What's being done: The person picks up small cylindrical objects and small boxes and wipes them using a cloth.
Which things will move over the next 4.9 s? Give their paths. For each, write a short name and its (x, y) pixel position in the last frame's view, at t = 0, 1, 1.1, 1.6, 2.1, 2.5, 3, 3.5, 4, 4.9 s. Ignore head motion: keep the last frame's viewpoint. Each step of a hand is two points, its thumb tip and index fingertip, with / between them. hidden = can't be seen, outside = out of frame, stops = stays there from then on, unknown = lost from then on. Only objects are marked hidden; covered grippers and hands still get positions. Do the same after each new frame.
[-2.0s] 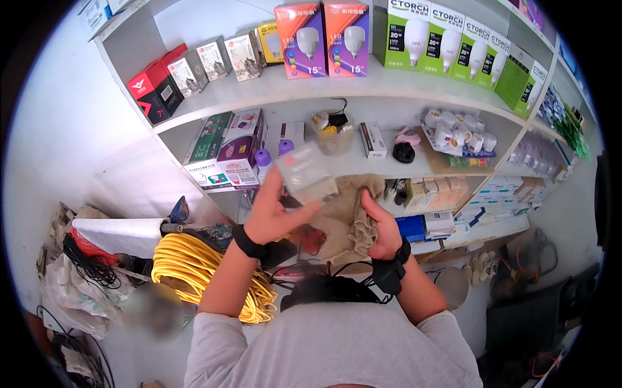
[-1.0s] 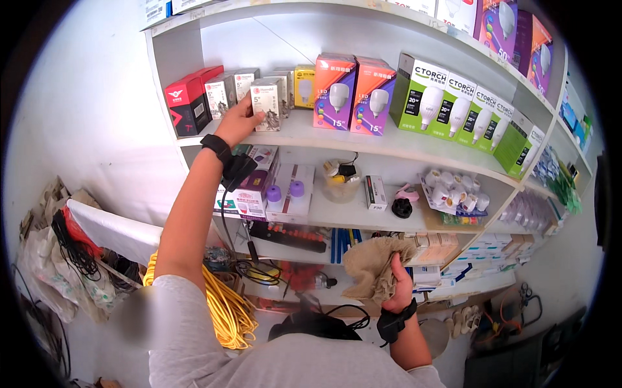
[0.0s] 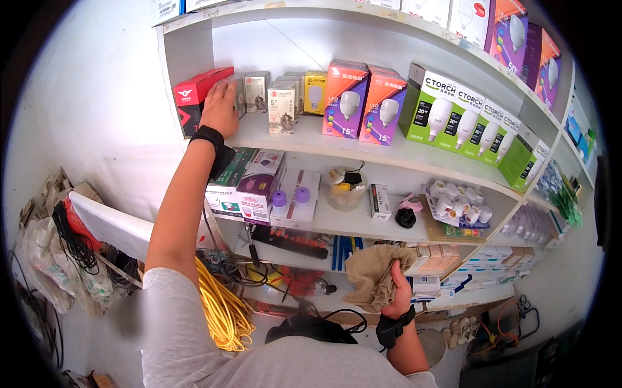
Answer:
small white and grey 5W bulb box: (257, 91) (257, 94) (254, 94) (226, 88) (315, 227) (302, 232) (312, 247) (288, 230) (300, 240) (305, 236)
beige cloth: hidden hidden hidden (378, 275) (338, 261) (346, 266) (330, 262) (339, 285) (353, 266) (331, 276)
left hand: (233, 110)/(234, 80) (243, 98)/(251, 77) (244, 101)/(250, 81) (232, 100)/(220, 73) (311, 250)/(297, 201) (304, 248)/(272, 204) (306, 252)/(297, 217) (282, 234)/(280, 212) (284, 237)/(288, 215) (302, 241)/(291, 208)

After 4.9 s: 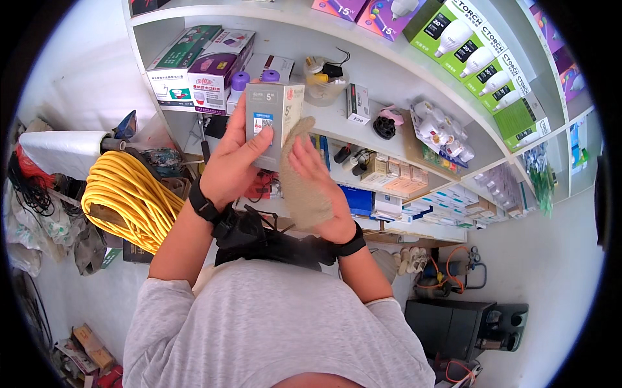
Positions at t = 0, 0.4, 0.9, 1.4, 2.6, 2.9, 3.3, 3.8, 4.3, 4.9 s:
small white and grey 5W bulb box: (272, 124) (256, 121) (290, 138) (258, 120) (293, 128) (287, 122) (281, 123) (298, 136) outside outside
beige cloth: (302, 179) (328, 167) (308, 152) (296, 188) (330, 159) (295, 172) (333, 165) (360, 154) (332, 182) (335, 193)
left hand: (268, 129)/(255, 88) (256, 122)/(259, 98) (286, 145)/(284, 102) (257, 120)/(255, 91) (286, 143)/(275, 96) (267, 122)/(278, 99) (269, 145)/(274, 95) (288, 158)/(297, 111) outside outside
right hand: (292, 206)/(289, 154) (358, 159)/(336, 144) (307, 170)/(322, 119) (303, 204)/(288, 156) (317, 174)/(331, 128) (298, 192)/(279, 165) (341, 155)/(328, 140) (360, 169)/(358, 137) (338, 200)/(326, 166) (343, 209)/(331, 181)

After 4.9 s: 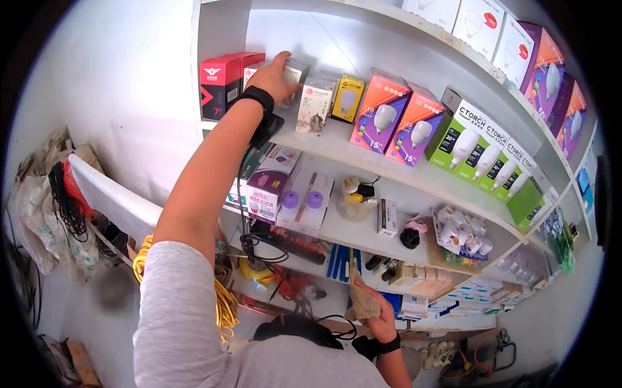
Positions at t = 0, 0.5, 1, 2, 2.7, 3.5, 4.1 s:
small white and grey 5W bulb box: (293, 80) (293, 92) (293, 92) (293, 92) (293, 92) hidden hidden
small white and grey 5W bulb box: (253, 74) (253, 74) (274, 87) (377, 273) (356, 298) (319, 300) (320, 300)
beige cloth: (363, 299) (367, 304) (392, 298) (388, 282) (379, 294) (344, 320) (354, 287)
left hand: (300, 85)/(286, 54) (287, 78)/(295, 51) (262, 99)/(272, 77) (369, 278)/(369, 233) (351, 304)/(345, 268) (291, 291)/(310, 274) (303, 296)/(299, 262)
right hand: (369, 312)/(360, 288) (367, 312)/(366, 294) (410, 296)/(398, 283) (396, 284)/(388, 266) (384, 290)/(366, 271) (333, 330)/(334, 312) (345, 298)/(354, 272)

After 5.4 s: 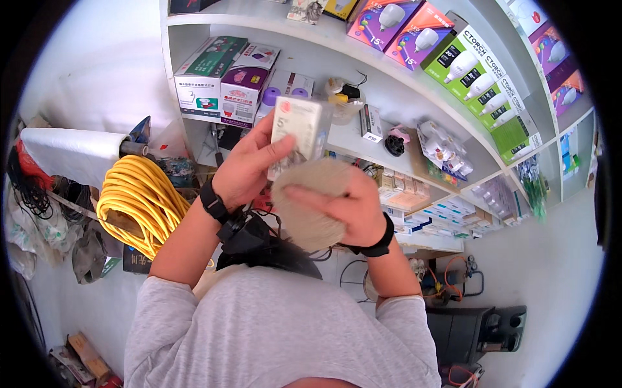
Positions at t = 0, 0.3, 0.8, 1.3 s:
small white and grey 5W bulb box: (299, 136) (306, 148) (300, 135) (315, 150)
beige cloth: (311, 204) (351, 138) (311, 206) (363, 142)
left hand: (290, 137)/(295, 108) (297, 140)/(305, 106) (291, 141)/(293, 107) (300, 158)/(299, 116)
right hand: (312, 213)/(287, 188) (335, 154)/(332, 114) (316, 208)/(289, 193) (345, 161)/(350, 118)

